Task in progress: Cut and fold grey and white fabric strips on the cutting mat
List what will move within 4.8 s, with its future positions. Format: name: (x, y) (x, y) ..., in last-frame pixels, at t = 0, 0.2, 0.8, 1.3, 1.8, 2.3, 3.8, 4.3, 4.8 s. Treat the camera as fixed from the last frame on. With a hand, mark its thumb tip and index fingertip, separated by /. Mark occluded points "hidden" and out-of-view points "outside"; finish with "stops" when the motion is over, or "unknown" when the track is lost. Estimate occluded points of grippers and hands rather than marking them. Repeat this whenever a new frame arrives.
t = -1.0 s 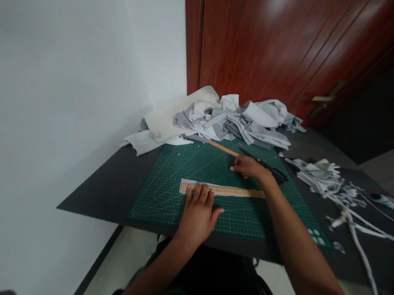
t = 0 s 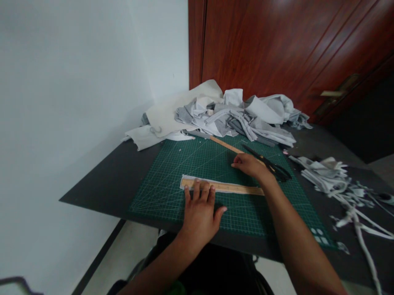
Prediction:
small pink tailor's chalk: (233, 165) (230, 161) (231, 158) (229, 154) (227, 158) (209, 165) (199, 173) (215, 176) (200, 169)
right hand: (233, 165)/(235, 165) (228, 161)/(229, 163) (227, 154)/(230, 155) (227, 158)/(229, 154) (223, 161)/(227, 158) (207, 166)/(210, 167) (198, 173)/(199, 177) (219, 178)/(212, 182) (200, 170)/(195, 171)

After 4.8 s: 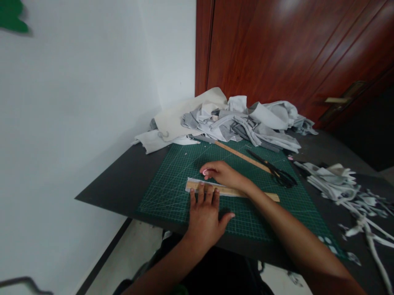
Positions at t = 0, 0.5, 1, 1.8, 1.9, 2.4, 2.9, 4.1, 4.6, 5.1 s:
small pink tailor's chalk: (206, 172) (203, 173) (201, 169) (199, 168) (195, 171) (190, 181) (188, 182) hidden hidden hidden
right hand: (205, 173)/(201, 174) (200, 175)/(199, 171) (196, 169)/(201, 169) (196, 168)/(199, 168) (194, 171)/(194, 170) (191, 178)/(190, 183) (190, 181)/(187, 185) (193, 184)/(188, 186) (199, 182)/(197, 186) (199, 182)/(197, 186)

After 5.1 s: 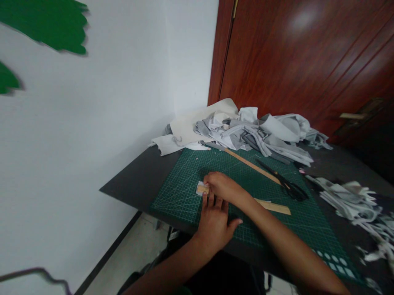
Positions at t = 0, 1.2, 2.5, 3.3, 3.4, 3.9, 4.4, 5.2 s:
left hand: (242, 220)/(228, 196) (241, 220)/(228, 196) (240, 218)/(227, 196) (239, 217)/(227, 196) (239, 217)/(227, 196) (239, 217)/(226, 196) (239, 216)/(228, 196) (233, 211)/(228, 197)
right hand: (209, 185)/(207, 189) (221, 187)/(219, 192) (237, 190)/(234, 195) (249, 191)/(247, 196) (250, 191)/(247, 196) (252, 194)/(247, 197) (254, 189)/(250, 194) (239, 196)/(237, 197)

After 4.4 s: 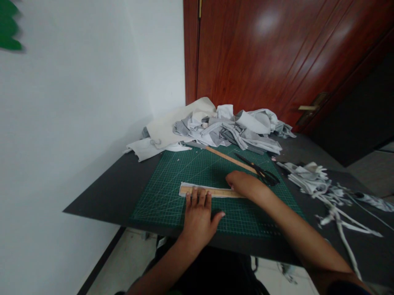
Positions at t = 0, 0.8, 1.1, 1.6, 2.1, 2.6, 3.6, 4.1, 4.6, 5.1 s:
small pink tailor's chalk: hidden (220, 192) (225, 179) (209, 195) (205, 195) hidden hidden hidden hidden hidden
left hand: (222, 212)/(211, 194) (217, 208)/(211, 195) (207, 201)/(211, 195) (196, 199)/(213, 195) (195, 195)/(206, 198) (195, 196)/(203, 200) (194, 197)/(205, 200) (196, 196)/(202, 202) (194, 198)/(206, 198) (193, 198)/(206, 197)
right hand: (234, 183)/(231, 188) (221, 192)/(219, 194) (228, 182)/(225, 185) (211, 194)/(207, 198) (216, 195)/(205, 197) (203, 200)/(200, 201) (210, 201)/(209, 204) (202, 199)/(200, 200) (212, 199)/(211, 201) (227, 201)/(224, 202)

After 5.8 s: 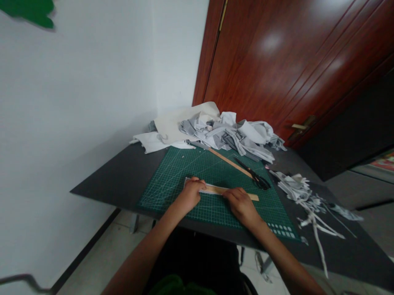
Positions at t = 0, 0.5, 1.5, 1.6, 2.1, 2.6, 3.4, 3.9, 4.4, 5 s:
small pink tailor's chalk: hidden hidden hidden hidden (207, 182) (211, 186) (207, 188) stops
left hand: (194, 193)/(207, 192) (196, 193)/(207, 194) (196, 192)/(208, 192) (196, 192)/(208, 193) (198, 190)/(207, 194) (211, 196)/(211, 194) (205, 188)/(211, 192) (201, 190)/(206, 191) (199, 193)/(208, 194) (197, 194)/(208, 195)
right hand: (230, 198)/(222, 197) (215, 196)/(213, 197) (237, 200)/(229, 199) (240, 202)/(231, 201) (207, 181)/(204, 186) (209, 185)/(208, 189) (213, 188)/(207, 191) stops

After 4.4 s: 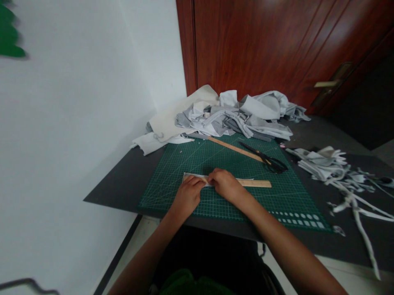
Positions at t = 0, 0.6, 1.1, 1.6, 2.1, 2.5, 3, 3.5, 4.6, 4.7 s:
small pink tailor's chalk: (204, 184) (205, 183) hidden hidden hidden hidden (181, 176) stops
left hand: (199, 187)/(209, 186) (197, 189)/(209, 188) (193, 188)/(205, 187) (183, 186)/(195, 186) (176, 185)/(187, 185) (178, 183)/(184, 186) (180, 176)/(183, 177) (183, 177)/(187, 177) stops

